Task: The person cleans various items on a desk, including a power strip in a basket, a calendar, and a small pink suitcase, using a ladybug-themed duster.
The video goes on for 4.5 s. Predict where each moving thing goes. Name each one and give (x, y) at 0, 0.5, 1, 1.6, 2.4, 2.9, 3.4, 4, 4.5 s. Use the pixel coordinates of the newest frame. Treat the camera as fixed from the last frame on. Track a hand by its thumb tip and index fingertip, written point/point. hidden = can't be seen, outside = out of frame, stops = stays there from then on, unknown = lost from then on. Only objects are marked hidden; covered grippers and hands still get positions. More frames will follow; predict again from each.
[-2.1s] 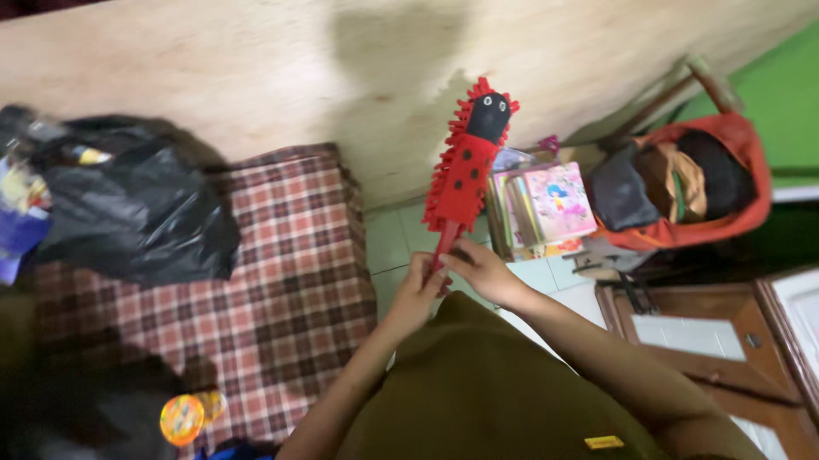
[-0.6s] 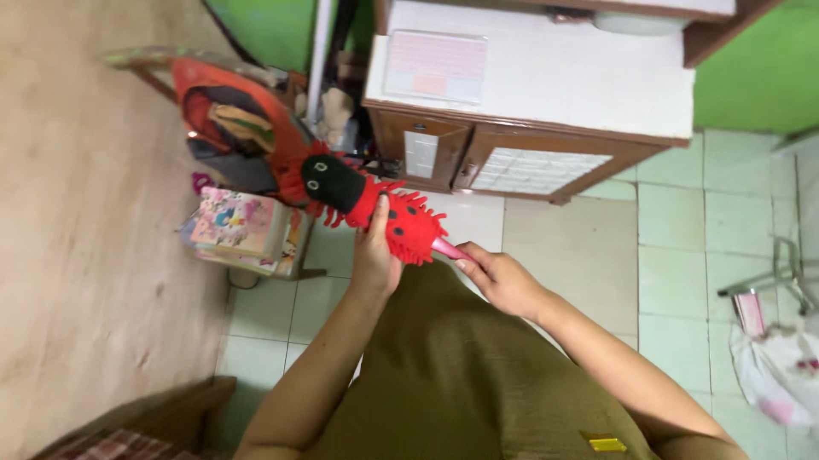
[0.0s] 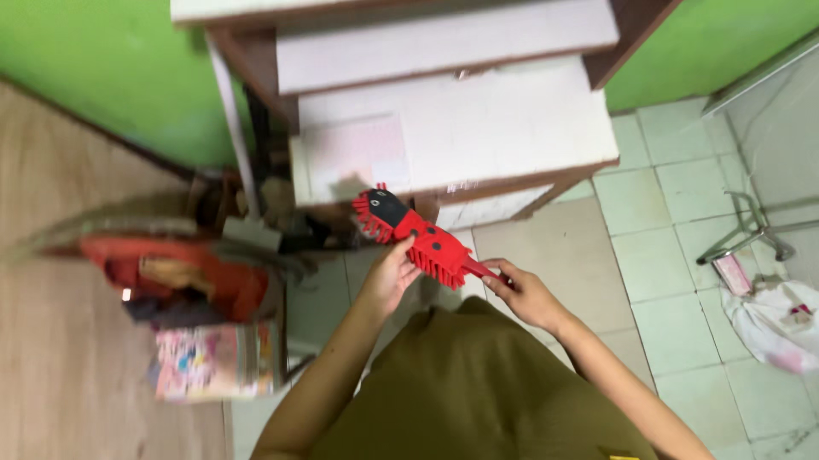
red ladybug duster: (429, 245) (495, 129) (504, 106) (468, 104) (468, 104) (468, 104) (468, 104) (468, 104) (494, 115)
left hand: (407, 239)/(416, 234) (393, 172)/(404, 173) (394, 155)/(396, 160) (296, 71)/(302, 71) outside outside outside outside (217, 13)/outside
right hand: (487, 281)/(481, 267) (512, 182)/(519, 160) (508, 151)/(528, 133) (470, 27)/(476, 3) outside outside outside outside (480, 162)/(507, 148)

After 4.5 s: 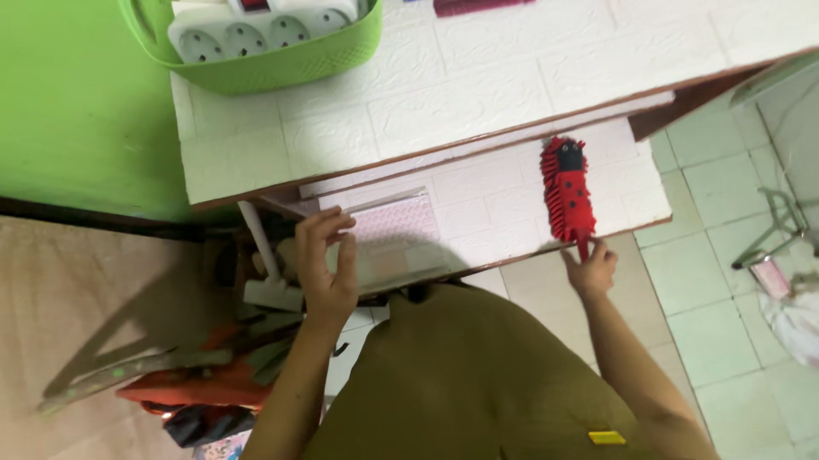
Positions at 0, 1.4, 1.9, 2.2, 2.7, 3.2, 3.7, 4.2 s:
red ladybug duster: (571, 198) (348, 96) (357, 66) (346, 45) outside outside (473, 32) (330, 127)
left hand: (351, 235)/(348, 220) (304, 130)/(227, 55) (299, 136)/(228, 57) (296, 125)/(225, 44) (287, 122)/(216, 42) (286, 124)/(213, 43) (264, 109)/(220, 40) (235, 92)/(187, 22)
right hand: (563, 256)/(592, 242) (456, 205)/(448, 166) (462, 176)/(453, 135) (465, 134)/(448, 101) (491, 62)/(479, 18) (476, 35)/outside (607, 130)/(608, 109) (442, 124)/(434, 98)

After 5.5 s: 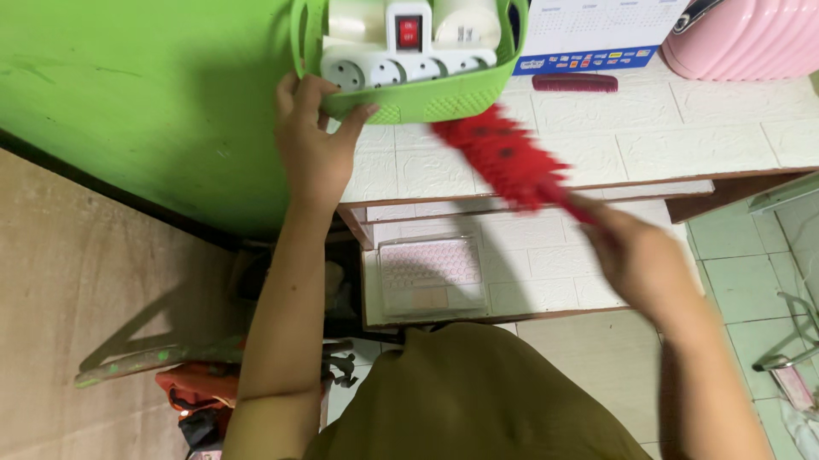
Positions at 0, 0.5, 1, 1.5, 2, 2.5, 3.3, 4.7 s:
red ladybug duster: (493, 147) (469, 97) (443, 88) (472, 89) (516, 82) (461, 101) (484, 100) (388, 154)
green plastic basket with power strip: (407, 51) (367, 31) (353, 26) (344, 18) stops
left hand: (374, 102)/(341, 96) (331, 73)/(287, 75) (323, 72)/(279, 76) (313, 72)/(273, 76) (311, 75)/(271, 76) (307, 78)/(269, 77) (311, 81)/(272, 76) (304, 74)/(267, 73)
right hand: (579, 230)/(570, 194) (532, 158)/(516, 131) (506, 129)/(490, 103) (547, 135)/(537, 113) (571, 140)/(566, 111) (514, 159)/(506, 129) (540, 167)/(544, 138) (506, 185)/(483, 157)

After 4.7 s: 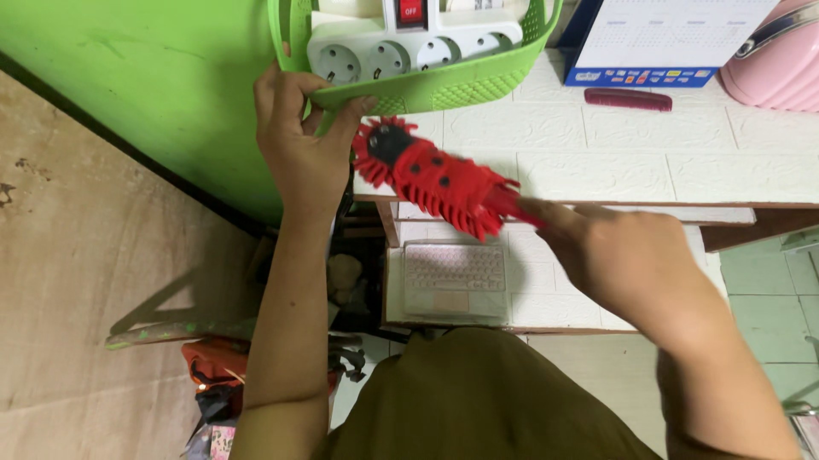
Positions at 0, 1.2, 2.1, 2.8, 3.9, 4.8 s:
red ladybug duster: (438, 181) (504, 136) (524, 236) (642, 220) (453, 168) (599, 131)
green plastic basket with power strip: (413, 45) (421, 53) (427, 67) (427, 88) stops
left hand: (366, 95)/(331, 91) (375, 98)/(338, 94) (387, 123)/(353, 111) (389, 145)/(355, 129) (335, 125)/(350, 106) (462, 155)/(452, 124)
right hand: (558, 229)/(537, 197) (568, 220)/(563, 184) (667, 329)/(658, 292) (782, 356)/(777, 312) (594, 223)/(567, 202) (659, 259)/(669, 236)

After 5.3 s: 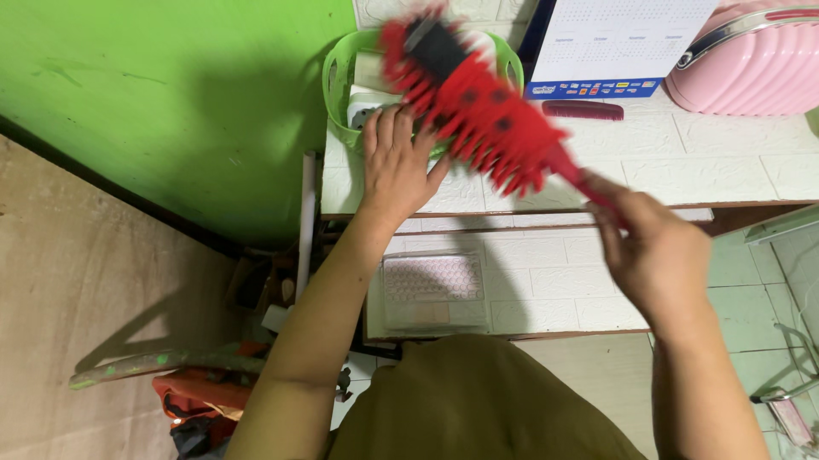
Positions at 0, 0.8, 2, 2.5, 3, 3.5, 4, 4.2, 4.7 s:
red ladybug duster: (484, 112) (564, 70) (468, 51) (445, 37) (419, 42) (420, 32) (533, 86) (546, 82) (542, 126)
right hand: (594, 202)/(598, 175) (664, 171)/(671, 145) (583, 84)/(593, 53) (585, 24)/outside (551, 57)/(551, 30) (574, 73)/(580, 47) (653, 163)/(657, 144) (666, 168)/(676, 146) (651, 235)/(663, 210)

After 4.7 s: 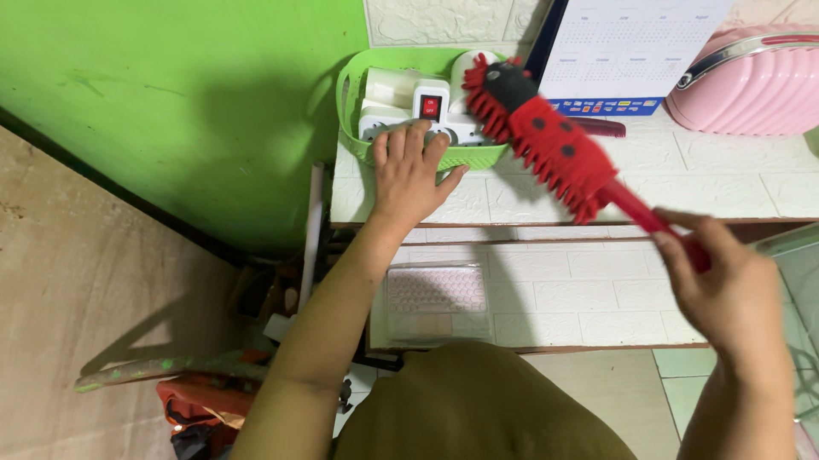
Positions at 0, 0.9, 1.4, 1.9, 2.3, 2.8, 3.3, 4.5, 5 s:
red ladybug duster: (548, 141) (661, 61) (733, 121) (686, 247) (714, 254) (724, 229) (762, 221) (757, 205) (723, 208)
maroon comb: (594, 126) (594, 126) (594, 126) (594, 126) (594, 126) (583, 143) (588, 145) (560, 184) (568, 186)
left hand: (463, 170)/(444, 140) (457, 174)/(436, 148) (467, 185)/(448, 155) (571, 246)/(567, 230) (612, 192)/(613, 175) (576, 163)/(567, 147) (586, 165)/(586, 157) (565, 218)/(565, 216) (571, 214)/(572, 204)
right hand: (659, 244)/(670, 219) (650, 184)/(672, 159) (719, 242)/(741, 218) (797, 339)/(792, 305) (812, 354)/(815, 325) (818, 331)/outside outside outside outside

